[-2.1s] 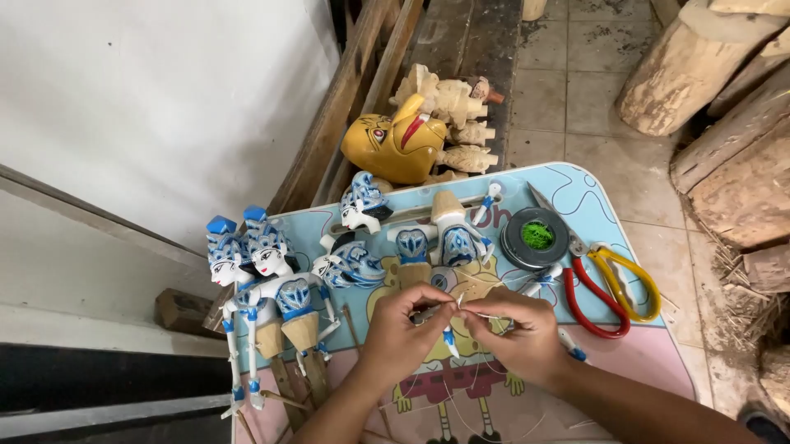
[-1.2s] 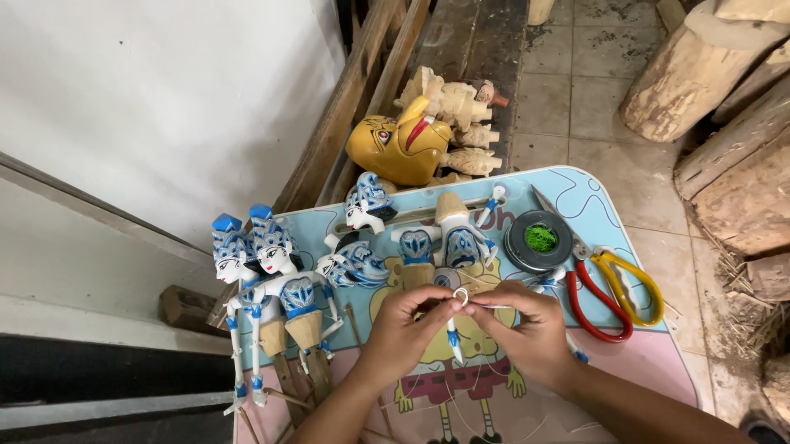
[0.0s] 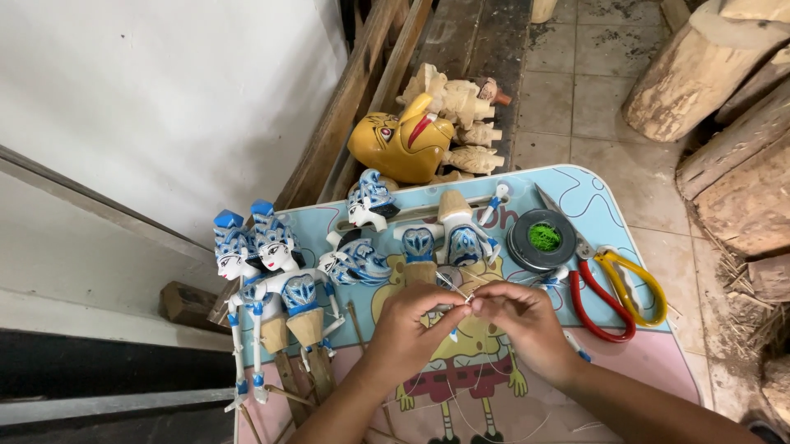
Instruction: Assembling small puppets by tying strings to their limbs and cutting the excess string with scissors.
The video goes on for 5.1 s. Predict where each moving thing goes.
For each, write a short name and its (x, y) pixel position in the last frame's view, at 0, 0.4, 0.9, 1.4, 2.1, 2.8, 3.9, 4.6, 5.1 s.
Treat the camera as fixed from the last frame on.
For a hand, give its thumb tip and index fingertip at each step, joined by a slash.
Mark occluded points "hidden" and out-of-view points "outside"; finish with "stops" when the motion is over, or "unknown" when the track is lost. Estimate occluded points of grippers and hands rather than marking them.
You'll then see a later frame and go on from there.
white and blue puppet arm: (452, 331) (454, 330) (454, 333) (465, 322) (470, 322) (468, 320) (444, 305) (432, 303) (431, 305)
white string: (467, 298) (469, 301) (469, 306) (469, 304) (469, 306) (467, 307) (466, 305) (482, 283) (461, 304)
left hand: (470, 312)/(470, 303) (468, 307)/(470, 307) (467, 312)/(468, 299) (468, 313)/(457, 280) (469, 305)/(463, 301) (465, 302)/(466, 303) (466, 304)/(463, 303) (459, 303)/(461, 293) (456, 306)/(458, 302)
right hand: (475, 307)/(466, 299) (478, 309)/(467, 306) (476, 308)/(466, 311) (478, 308)/(473, 312) (478, 307)/(472, 313) (469, 314)/(467, 300) (469, 312)/(465, 300) (510, 275)/(505, 266) (462, 321)/(459, 307)

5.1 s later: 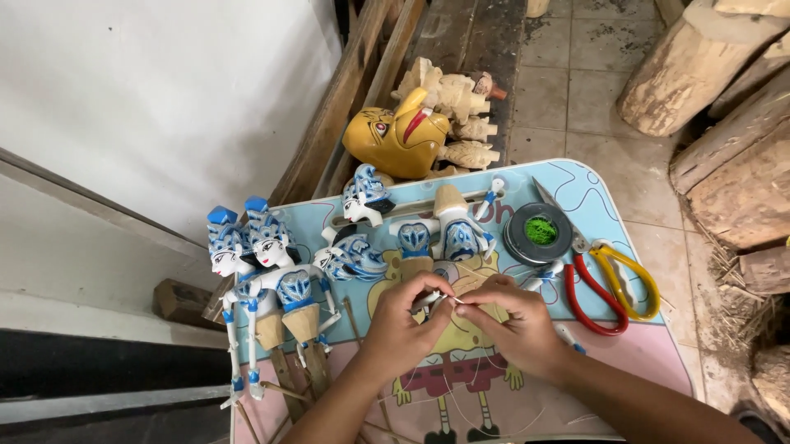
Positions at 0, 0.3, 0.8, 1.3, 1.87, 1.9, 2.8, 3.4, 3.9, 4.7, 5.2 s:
white and blue puppet arm: (428, 301) (432, 300) (433, 300) (431, 297) (420, 290) (419, 289) (459, 324) (459, 315) (458, 312) (438, 310) (439, 308)
left hand: (453, 301)/(456, 297) (462, 302)/(461, 296) (458, 302)/(462, 297) (452, 299)/(456, 292) (439, 290)/(438, 289) (437, 289)/(437, 289) (462, 306)/(467, 295) (460, 298)/(466, 291) (463, 300)/(465, 291) (463, 302)/(462, 300) (464, 306)/(465, 288)
right hand: (459, 317)/(456, 303) (470, 304)/(467, 292) (476, 302)/(469, 294) (471, 299)/(467, 297) (480, 292)/(475, 297) (479, 294)/(474, 298) (466, 313)/(465, 294) (468, 304)/(481, 276) (469, 304)/(467, 288) (473, 302)/(465, 299) (474, 303)/(466, 308)

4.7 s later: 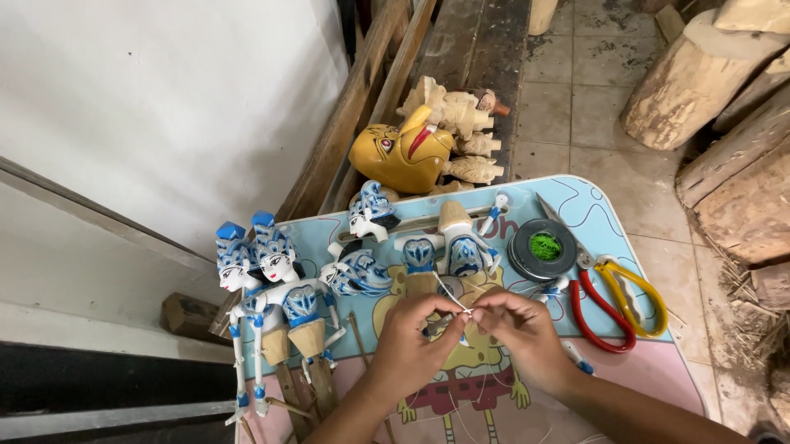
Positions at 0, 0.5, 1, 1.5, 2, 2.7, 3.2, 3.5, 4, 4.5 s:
white and blue puppet arm: (442, 326) (443, 324) (460, 342) (464, 343) (460, 344) (449, 344) (432, 321) (433, 321) (434, 322) (454, 332)
white string: (465, 308) (469, 314) (470, 317) (470, 317) (475, 317) (482, 303) (469, 314) (465, 316) (470, 316) (471, 302)
left hand: (467, 317)/(466, 315) (468, 321)/(469, 303) (470, 322)/(472, 310) (474, 328)/(471, 313) (477, 334)/(468, 297) (469, 322)/(461, 290) (462, 319)/(466, 315) (463, 319)/(465, 314) (461, 322)/(463, 317) (461, 314)/(460, 314)
right hand: (477, 317)/(469, 314) (478, 318)/(470, 323) (479, 315)/(475, 323) (477, 316)/(472, 324) (484, 316)/(480, 318) (507, 286)/(507, 275) (511, 313)/(523, 281) (470, 333)/(468, 312) (484, 314)/(478, 324) (488, 301)/(484, 306)

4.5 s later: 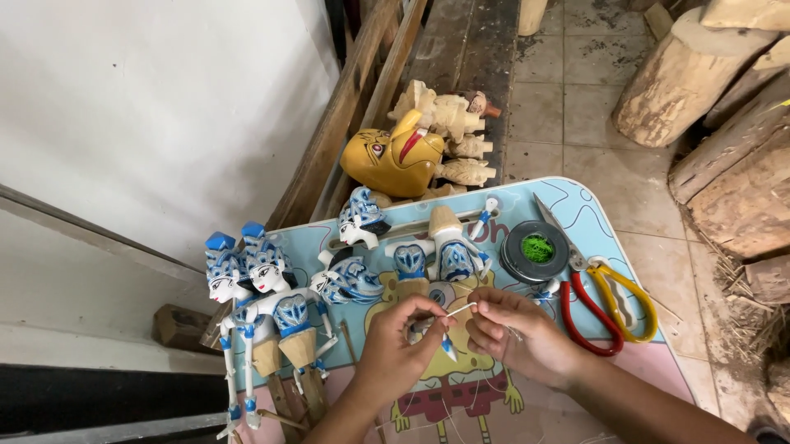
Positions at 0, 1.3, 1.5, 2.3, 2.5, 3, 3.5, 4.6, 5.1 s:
white and blue puppet arm: (444, 340) (450, 348) (450, 348) (453, 342) (450, 341) (448, 343) (452, 345) (461, 342) (467, 344)
left hand: (450, 322)/(450, 322) (455, 324)/(459, 316) (456, 327)/(461, 315) (459, 325)/(462, 314) (458, 324)/(461, 314) (457, 322)/(460, 316) (457, 323)/(457, 313) (462, 328)/(459, 298) (462, 329)/(464, 324)
right hand: (478, 308)/(474, 313) (460, 330)/(456, 314) (464, 329)/(460, 315) (464, 326)/(466, 310) (466, 322)/(460, 310) (463, 322)/(460, 310) (468, 321)/(460, 321) (467, 321)/(461, 329) (468, 324)/(464, 331)

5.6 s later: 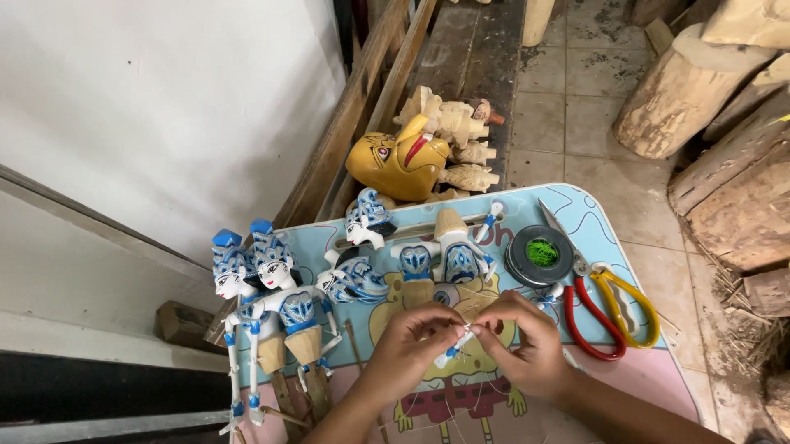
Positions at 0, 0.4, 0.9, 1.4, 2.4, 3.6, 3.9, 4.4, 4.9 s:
white and blue puppet arm: (457, 347) (460, 337) (456, 342) (455, 329) (464, 333) (442, 354) (447, 358) (445, 363) (449, 356)
right hand: (473, 331)/(474, 322) (469, 332)/(470, 322) (465, 331)/(466, 322) (466, 330)/(470, 323) (478, 329)/(474, 331) (477, 331)/(469, 329) (487, 331)/(479, 337) (501, 333)/(500, 334) (469, 339)/(469, 319)

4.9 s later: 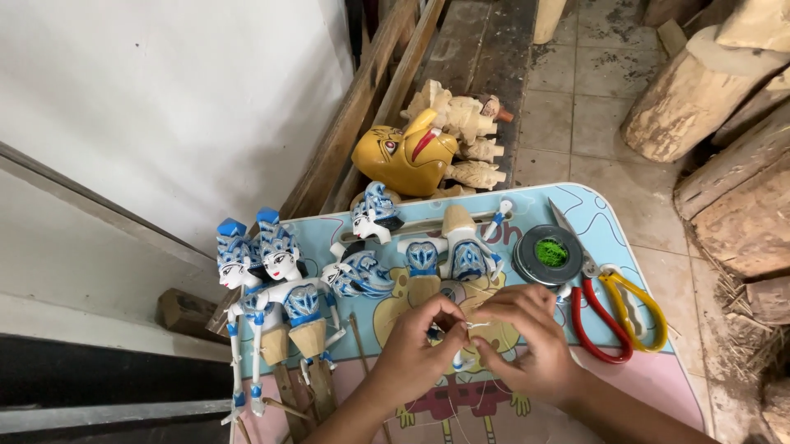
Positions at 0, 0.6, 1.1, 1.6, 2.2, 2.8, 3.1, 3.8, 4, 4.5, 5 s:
white and blue puppet arm: (454, 354) (455, 352) (463, 339) (455, 347) (458, 345) (457, 343) (458, 345) (454, 348) (450, 351) (447, 350) (429, 328)
left hand: (467, 326)/(468, 331) (470, 326)/(474, 318) (474, 328)/(473, 310) (473, 325)/(474, 319) (472, 323)/(473, 316) (468, 321)/(472, 312) (471, 324)/(472, 315) (471, 326)/(475, 317) (475, 328)/(479, 317) (469, 325)/(474, 317) (465, 325)/(472, 317)
right hand: (475, 337)/(476, 317) (480, 325)/(480, 313) (482, 322)/(481, 311) (484, 322)/(483, 310) (484, 320)/(481, 309) (477, 333)/(468, 307) (485, 324)/(470, 306) (482, 324)/(474, 322) (481, 323)/(475, 319) (475, 329)/(472, 318) (486, 321)/(477, 322)

